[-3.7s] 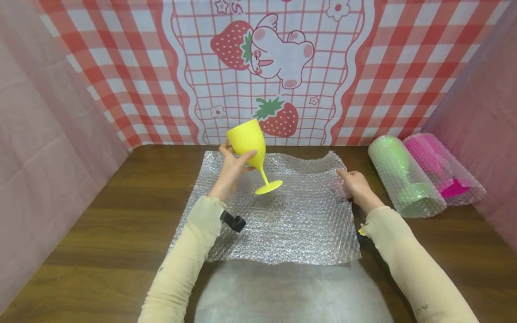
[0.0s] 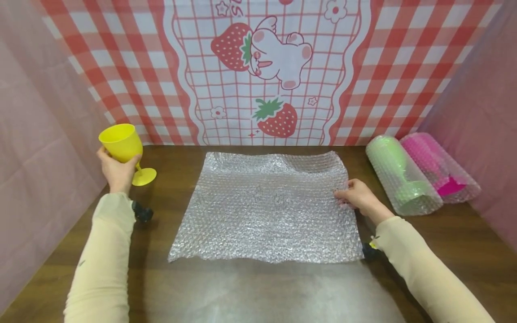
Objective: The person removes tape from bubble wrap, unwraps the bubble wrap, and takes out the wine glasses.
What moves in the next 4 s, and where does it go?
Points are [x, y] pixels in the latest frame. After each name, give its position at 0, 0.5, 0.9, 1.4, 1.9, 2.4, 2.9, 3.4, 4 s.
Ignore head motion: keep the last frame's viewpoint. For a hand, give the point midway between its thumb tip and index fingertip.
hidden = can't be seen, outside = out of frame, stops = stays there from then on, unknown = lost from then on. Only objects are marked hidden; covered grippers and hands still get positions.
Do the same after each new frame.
green plastic wine glass: [398, 170] [398, 170] [398, 170] [398, 170] [398, 170] [393, 170] [388, 170] stops
bubble wrap sheet for the green glass: [403, 176] [403, 176] [403, 176] [403, 176] [403, 176] [397, 176] [391, 177] stops
left hand: [131, 149] [133, 160] [148, 167] [193, 157] [238, 165] [260, 171] [279, 172] [295, 170] [295, 167]
right hand: [343, 190] [344, 190] [353, 185] [365, 169] [385, 157] [400, 160] [400, 169] [403, 174] [404, 170]

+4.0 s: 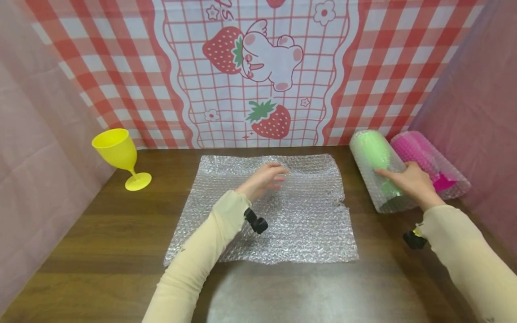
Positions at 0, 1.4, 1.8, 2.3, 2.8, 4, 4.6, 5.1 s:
green plastic wine glass: [380, 165] [313, 171] [297, 175] [290, 187] [286, 191] stops
bubble wrap sheet for the green glass: [383, 172] [316, 179] [299, 184] [290, 197] [288, 201] stops
left hand: [289, 168] [289, 154] [283, 154] [275, 161] stops
right hand: [396, 168] [331, 173] [314, 182] [303, 198] [299, 202] [288, 175] [285, 178] unknown

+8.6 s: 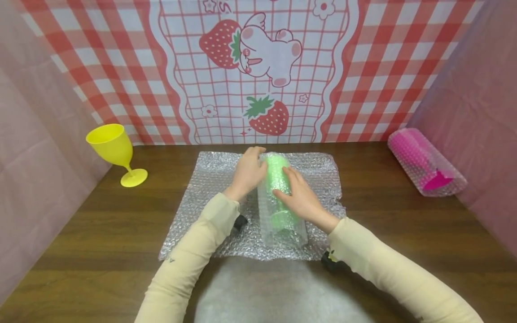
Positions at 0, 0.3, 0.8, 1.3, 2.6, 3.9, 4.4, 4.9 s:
left hand: [270, 155] [269, 149] [277, 155] [270, 158] [278, 146] [274, 148] [274, 147] [266, 143]

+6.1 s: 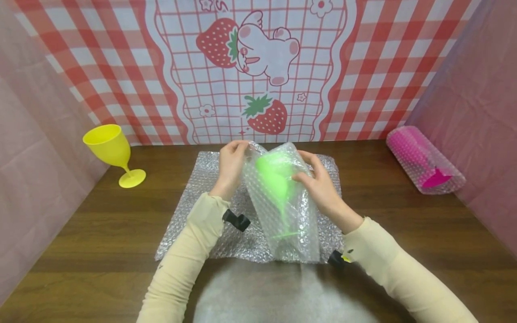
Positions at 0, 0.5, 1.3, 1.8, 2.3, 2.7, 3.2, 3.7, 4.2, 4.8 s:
bubble wrap sheet for the green glass: [284, 201] [284, 201] [284, 200] [284, 199] [283, 199] [282, 196] [282, 193] [281, 191] [282, 189] [281, 187]
left hand: [254, 143] [252, 144] [249, 145] [247, 144] [245, 144] [244, 145] [242, 146] [241, 145] stops
right hand: [300, 163] [304, 162] [310, 161] [314, 162] [316, 161] [318, 161] [318, 163] stops

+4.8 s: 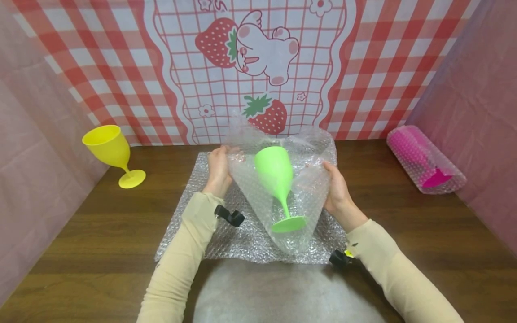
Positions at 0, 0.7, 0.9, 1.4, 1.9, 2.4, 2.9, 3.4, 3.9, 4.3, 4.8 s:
green plastic wine glass: [277, 180] [276, 181] [276, 182] [276, 185] [273, 190] stops
bubble wrap sheet for the green glass: [281, 187] [281, 186] [281, 186] [282, 190] [281, 193] [280, 196] [279, 197] [278, 200] [281, 201] [283, 202] [287, 203]
left hand: [237, 148] [235, 150] [231, 151] [233, 157] [236, 163] [237, 164] [233, 165] [233, 168] [233, 170] [231, 172] [231, 179]
right hand: [321, 163] [324, 164] [326, 165] [327, 169] [324, 172] [324, 173] [326, 170] [327, 175] [332, 164] [332, 172] [343, 180]

